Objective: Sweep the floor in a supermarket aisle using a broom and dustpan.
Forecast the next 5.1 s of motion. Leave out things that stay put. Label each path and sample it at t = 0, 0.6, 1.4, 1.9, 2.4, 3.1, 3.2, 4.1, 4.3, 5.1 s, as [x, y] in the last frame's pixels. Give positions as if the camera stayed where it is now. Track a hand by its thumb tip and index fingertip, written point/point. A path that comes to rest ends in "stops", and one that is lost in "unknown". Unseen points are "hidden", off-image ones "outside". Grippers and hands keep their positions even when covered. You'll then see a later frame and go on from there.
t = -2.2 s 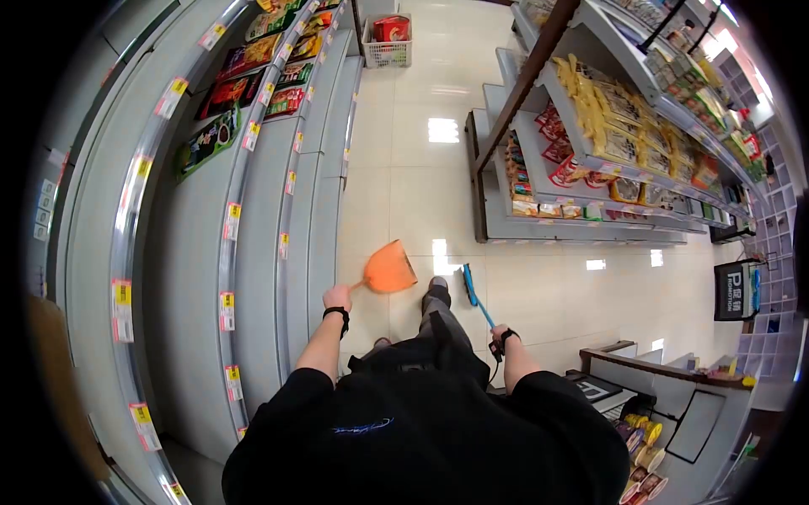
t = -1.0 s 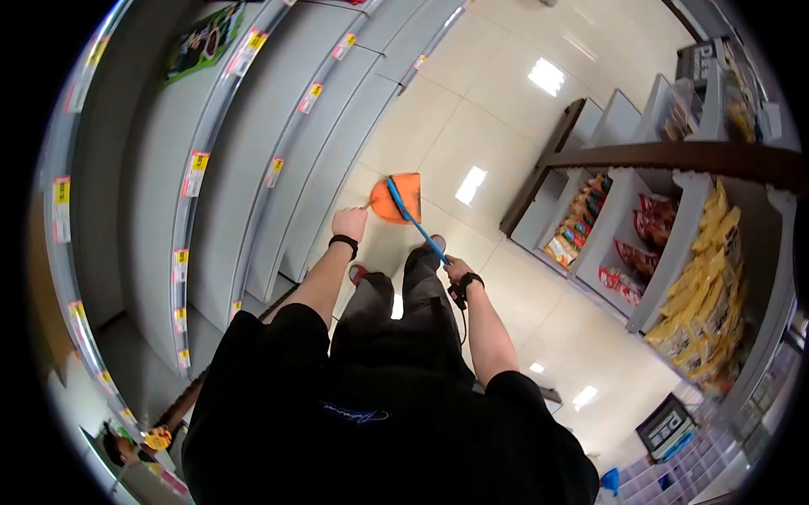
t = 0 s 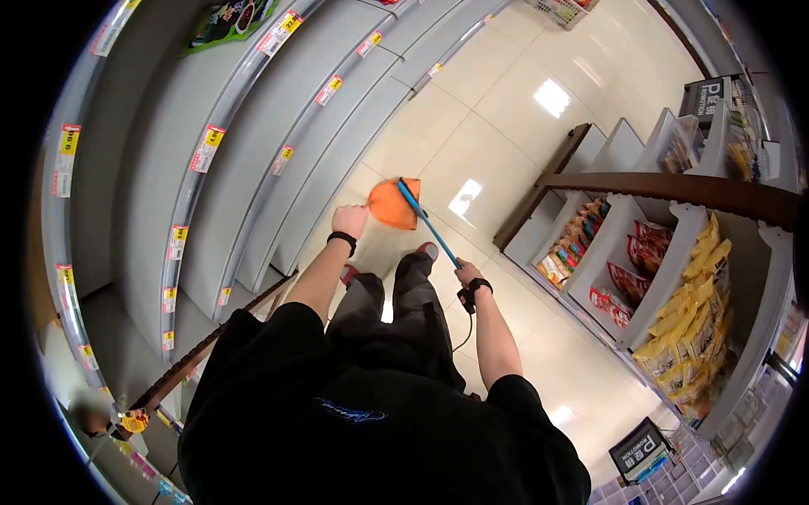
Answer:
orange dustpan: [393, 205] [391, 207] [397, 224] [449, 174] [498, 82] [541, 56] [547, 53] [559, 42] [560, 40] [549, 33]
blue broom: [416, 207] [436, 217] [470, 252] [485, 255] [501, 206] [560, 150] [565, 144] [605, 95] [595, 90] [586, 76]
left hand: [358, 216]/[359, 217] [361, 214]/[361, 217] [364, 219]/[361, 218] [391, 166]/[382, 167] [439, 81]/[432, 82] [491, 36]/[484, 37] [500, 33]/[493, 33] [527, 23]/[524, 22] [533, 26]/[529, 24] [527, 22]/[524, 24]
right hand: [458, 270]/[458, 257] [456, 274]/[454, 266] [487, 305]/[483, 308] [493, 304]/[489, 309] [504, 269]/[501, 270] [553, 200]/[550, 201] [559, 190]/[556, 192] [606, 126]/[603, 128] [590, 113]/[586, 119] [587, 110]/[584, 110]

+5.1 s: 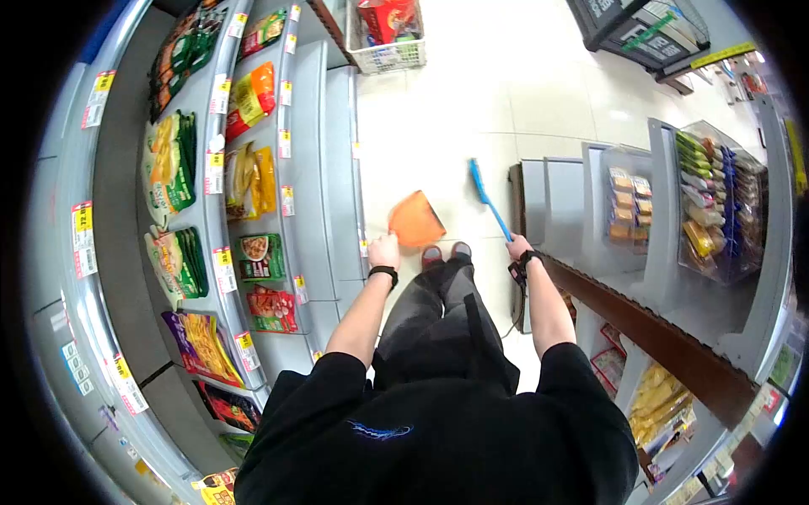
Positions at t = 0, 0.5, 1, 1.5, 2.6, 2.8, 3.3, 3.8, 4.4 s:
orange dustpan: [416, 221] [410, 224] [400, 237] [387, 181] [366, 97] [361, 88] [357, 85] [359, 81] [364, 85]
blue broom: [483, 192] [417, 231] [481, 211] [493, 182] [430, 75] [436, 85] [416, 79] [369, 98] [374, 97]
left hand: [390, 240]/[389, 240] [384, 243]/[383, 243] [364, 247]/[362, 248] [356, 190]/[351, 191] [345, 113]/[341, 116] [347, 104]/[343, 108] stops
right hand: [506, 243]/[504, 238] [470, 272]/[468, 265] [511, 253]/[512, 253] [517, 225]/[517, 226] [472, 108]/[473, 110] [471, 117]/[471, 119] [447, 107]/[447, 110] [439, 103]/[435, 104] [427, 108]/[428, 108]

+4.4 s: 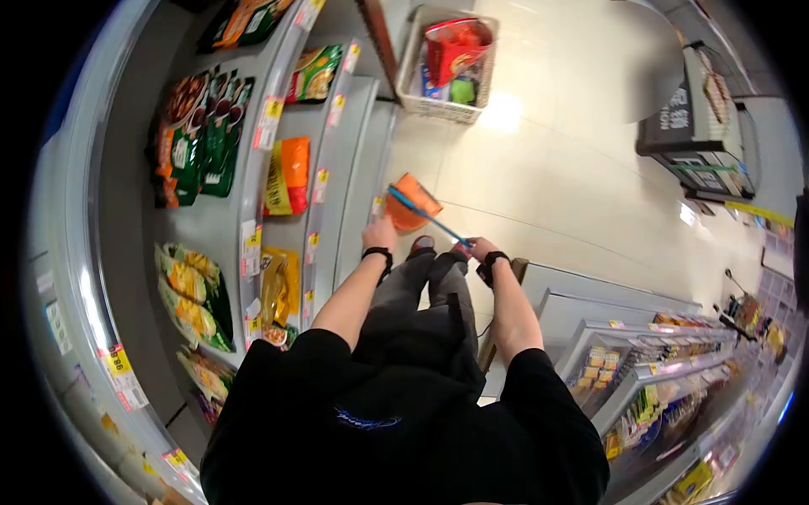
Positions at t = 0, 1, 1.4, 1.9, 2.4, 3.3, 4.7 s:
orange dustpan: [411, 206] [447, 225] [484, 252] [507, 263] [560, 217] [630, 178] [632, 141]
blue broom: [416, 210] [523, 267] [514, 303] [524, 300] [574, 280] [603, 261] [592, 150]
left hand: [388, 227]/[388, 227] [394, 230]/[393, 224] [422, 234]/[427, 230] [470, 228]/[467, 222] [526, 181]/[523, 176] [622, 127]/[623, 128] [622, 118]/[622, 119]
right hand: [465, 250]/[466, 244] [521, 319]/[520, 316] [500, 350]/[500, 344] [501, 346]/[500, 340] [545, 312]/[540, 311] [580, 275]/[575, 273] [581, 199]/[579, 193]

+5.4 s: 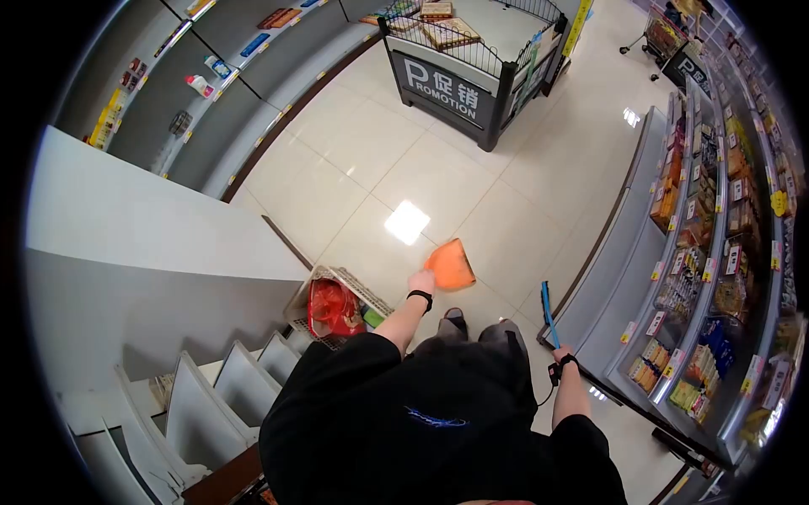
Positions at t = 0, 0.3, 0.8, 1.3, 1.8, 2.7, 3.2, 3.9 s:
orange dustpan: [450, 266] [445, 264] [452, 239] [438, 187] [407, 144] [359, 114] [341, 111] [329, 110]
blue broom: [547, 311] [543, 305] [531, 255] [523, 203] [514, 193] [424, 109] [387, 83] [356, 96]
left hand: [428, 280]/[428, 277] [415, 279]/[415, 279] [407, 248]/[405, 249] [394, 213]/[391, 214] [365, 171]/[362, 173] [324, 127]/[320, 132] stops
right hand: [557, 352]/[555, 352] [558, 348]/[555, 348] [558, 287]/[556, 289] [553, 232]/[554, 236] [546, 209]/[550, 212] [459, 114]/[461, 117] [420, 79]/[422, 83] [385, 95]/[386, 97]

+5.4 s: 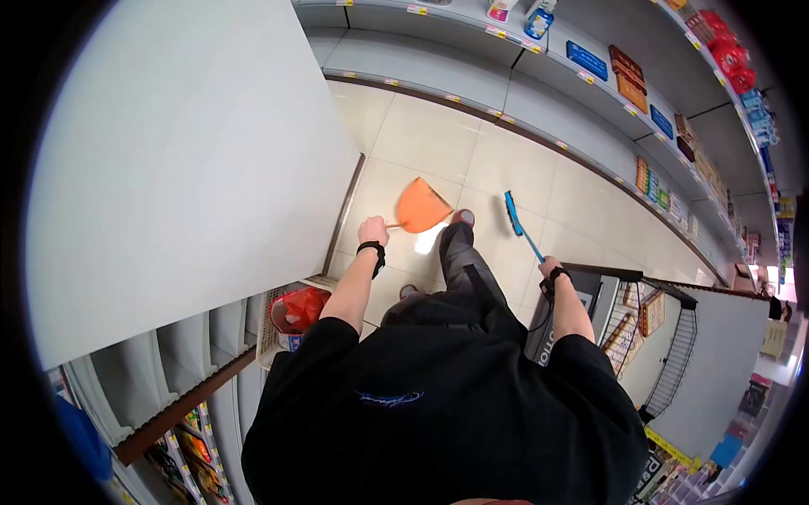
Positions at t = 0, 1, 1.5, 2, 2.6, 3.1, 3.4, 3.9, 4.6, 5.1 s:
orange dustpan: [422, 207] [412, 120] [411, 115] [413, 118] [415, 121] [429, 131] [448, 128] [509, 123] [549, 141] [602, 156]
blue broom: [516, 220] [449, 87] [417, 132] [440, 80] [420, 138] [462, 108] [514, 106] [555, 201] [539, 241] [593, 220]
left hand: [384, 226]/[380, 227] [384, 139]/[381, 144] [387, 134]/[384, 140] [388, 139]/[386, 144] [387, 143]/[383, 150] [394, 152]/[386, 162] [404, 133]/[393, 142] [459, 107]/[447, 109] [519, 114]/[517, 115] [587, 130]/[584, 127]
right hand: [543, 266]/[542, 265] [483, 114]/[481, 113] [465, 136]/[461, 138] [488, 109]/[480, 104] [478, 147]/[468, 147] [513, 138]/[505, 136] [536, 144]/[532, 144] [551, 236]/[548, 240] [520, 277]/[517, 281] [578, 250]/[573, 253]

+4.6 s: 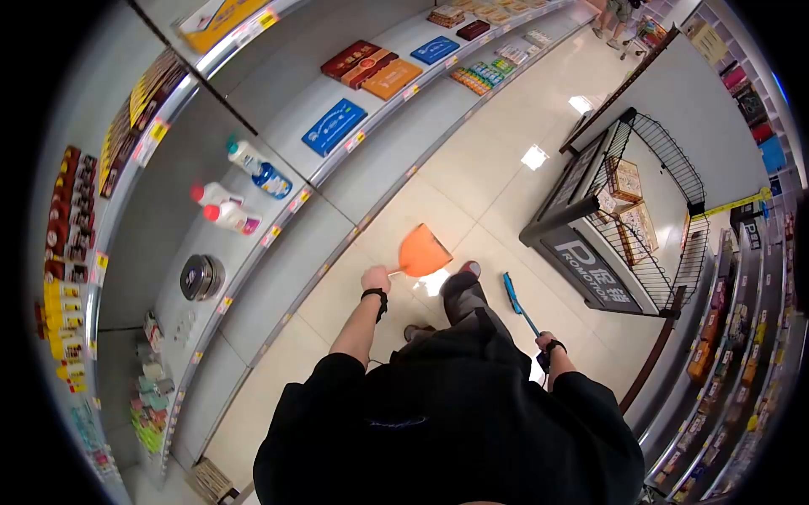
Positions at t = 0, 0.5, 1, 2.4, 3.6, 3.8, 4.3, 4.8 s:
orange dustpan: [423, 252] [459, 185] [483, 136] [504, 107] [497, 103] [493, 105] [478, 101] [473, 104]
blue broom: [514, 299] [517, 218] [524, 186] [530, 125] [491, 125] [506, 116] [513, 107] [479, 116]
left hand: [383, 276]/[383, 277] [424, 192]/[419, 193] [445, 138]/[444, 140] [486, 112]/[485, 113] [483, 108]/[481, 110] [479, 111]/[477, 114] [464, 113]/[462, 115] [467, 116]/[463, 117]
right hand: [538, 341]/[539, 342] [541, 260]/[540, 262] [542, 226]/[541, 230] [541, 152]/[540, 154] [534, 143]/[530, 147] [540, 136]/[538, 140] [537, 128]/[537, 130] [517, 132]/[511, 133]

